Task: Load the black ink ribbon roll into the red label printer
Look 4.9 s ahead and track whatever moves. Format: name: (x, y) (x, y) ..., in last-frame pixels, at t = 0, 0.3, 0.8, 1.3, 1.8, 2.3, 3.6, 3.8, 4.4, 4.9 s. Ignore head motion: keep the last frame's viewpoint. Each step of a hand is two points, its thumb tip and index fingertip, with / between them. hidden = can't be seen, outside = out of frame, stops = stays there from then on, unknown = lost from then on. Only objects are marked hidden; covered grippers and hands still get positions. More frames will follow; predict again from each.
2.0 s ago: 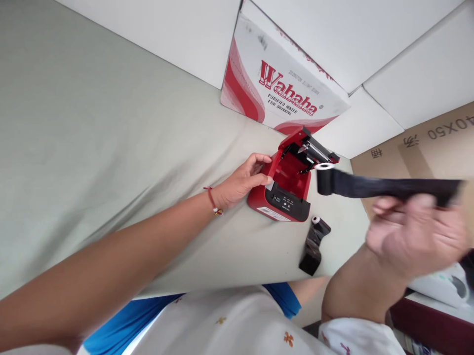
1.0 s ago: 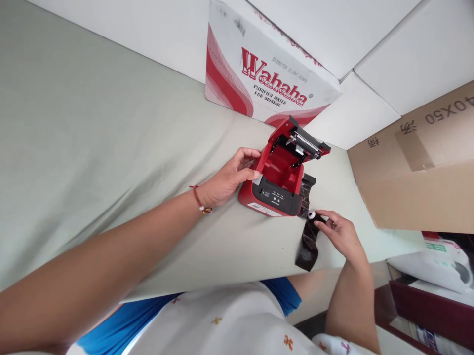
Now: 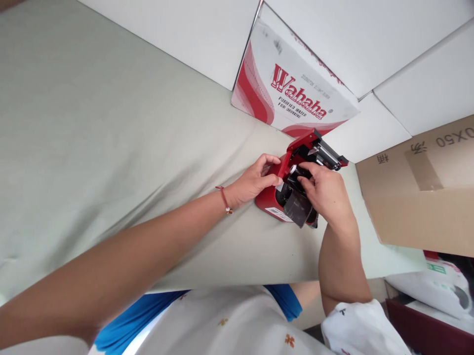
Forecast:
red label printer with hinged lid: (289, 184) (289, 184) (289, 184) (289, 184) (301, 183) (298, 182) (296, 187) (296, 186) stops
black ink ribbon roll: (301, 178) (297, 179) (292, 184) (293, 182) (294, 183) hidden hidden (294, 184) (296, 184) (298, 181)
left hand: (282, 183)/(279, 166) (282, 182)/(279, 166) (281, 180)/(278, 166) (285, 221)/(293, 220) (286, 219)/(293, 220) (283, 213)/(294, 215) (284, 184)/(277, 151) (285, 185)/(280, 155) (284, 183)/(280, 166) (285, 183)/(281, 167)
right hand: (301, 177)/(294, 166) (295, 175)/(286, 165) (302, 209)/(293, 203) (318, 204)/(308, 194) (349, 161)/(324, 157) (308, 200)/(299, 188) (295, 217)/(290, 206) (294, 215)/(293, 201) (299, 179)/(291, 173) (296, 183)/(294, 177)

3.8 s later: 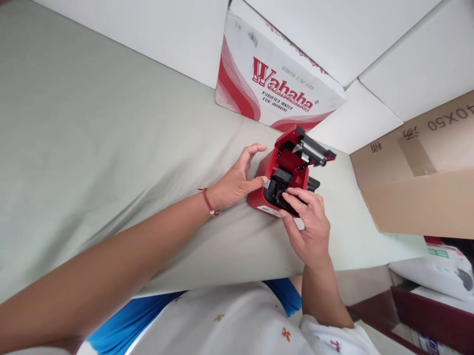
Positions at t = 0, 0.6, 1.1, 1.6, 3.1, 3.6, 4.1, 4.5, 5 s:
black ink ribbon roll: (313, 185) hidden hidden hidden (297, 186) (287, 174) (282, 179) (282, 186) hidden
black ink ribbon roll: (282, 178) (284, 179) (288, 175) (338, 194) (306, 224) stops
left hand: (272, 181)/(266, 151) (271, 179)/(268, 162) (272, 178)/(269, 163) (271, 177)/(268, 163) (279, 221)/(284, 185) (283, 213)/(289, 214) (287, 212)/(291, 212) stops
right hand: (283, 210)/(280, 195) (287, 173)/(279, 168) (287, 178)/(285, 172) (332, 200)/(336, 191) (299, 185)/(298, 174) (289, 169)/(285, 160) unknown

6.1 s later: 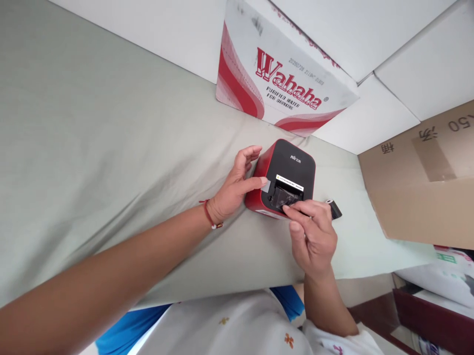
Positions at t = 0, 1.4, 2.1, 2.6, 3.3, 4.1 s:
black ink ribbon roll: hidden (291, 180) (298, 232) stops
black ink ribbon roll: (333, 209) (333, 209) (333, 209) (332, 212) (310, 197) (276, 177)
left hand: (264, 180)/(260, 149) (271, 184)/(271, 161) (271, 183)/(269, 162) (272, 179)/(269, 163) (277, 201)/(278, 170) (291, 223)/(300, 227)
right hand: (295, 222)/(280, 210) (293, 184)/(289, 174) (328, 201)/(328, 193) (328, 206)/(330, 202) (311, 188)/(310, 172) (285, 172)/(279, 160)

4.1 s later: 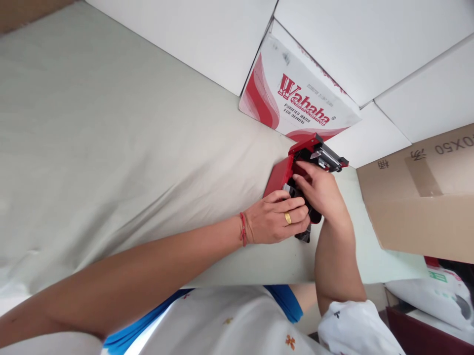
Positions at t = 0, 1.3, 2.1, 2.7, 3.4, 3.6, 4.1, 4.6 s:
black ink ribbon roll: (299, 177) hidden hidden hidden hidden (295, 187) (298, 186) (301, 185)
left hand: (301, 222)/(309, 227) (303, 220)/(309, 219) (281, 181)/(280, 168) (288, 189)/(285, 158) (285, 191)/(290, 155) (285, 192)/(290, 158) (285, 178)/(282, 166) (282, 179)/(280, 170)
right hand: (297, 177)/(291, 167) (312, 200)/(305, 194) (293, 222)/(285, 208) (299, 227)/(292, 213) (303, 220)/(294, 214) (303, 219)/(292, 216) (308, 183)/(300, 184) (300, 187)/(294, 182)

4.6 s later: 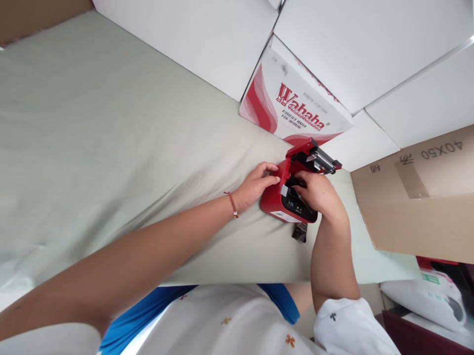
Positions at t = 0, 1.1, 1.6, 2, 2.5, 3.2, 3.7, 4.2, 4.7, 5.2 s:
black ink ribbon roll: (300, 231) (310, 208) (327, 204) (299, 179) (294, 183) hidden hidden hidden (294, 186) (294, 187)
black ink ribbon roll: (297, 185) (317, 236) stops
left hand: (280, 180)/(278, 171) (279, 177)/(277, 170) (289, 209)/(294, 181) (293, 224)/(311, 214) (292, 219)/(305, 216) (292, 217)/(309, 218) (284, 197)/(293, 182) (282, 189)/(279, 154) (284, 187)/(281, 166) (283, 187)/(280, 167)
right hand: (297, 188)/(291, 183) (307, 206)/(303, 195) (331, 210)/(329, 200) (301, 181)/(298, 172) (331, 169)/(323, 167) (308, 198)/(299, 188) (305, 208)/(297, 199) (298, 224)/(293, 215) (315, 187)/(307, 183) (294, 186)/(291, 179)

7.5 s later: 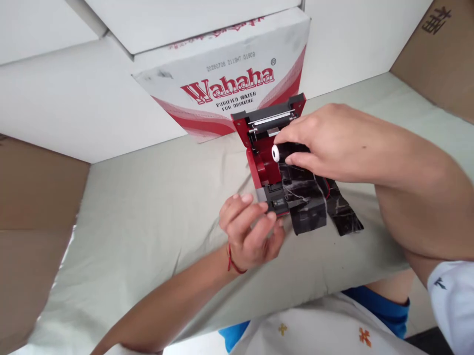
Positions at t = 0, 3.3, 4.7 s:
red label printer with hinged lid: (274, 166) (277, 169) (283, 172)
black ink ribbon roll: (293, 158) (278, 167) (347, 147)
left hand: (274, 218)/(280, 217) (261, 196)/(246, 158) (258, 193)/(251, 163)
right hand: (280, 135)/(279, 132) (292, 194)/(295, 206) (344, 141)/(353, 137)

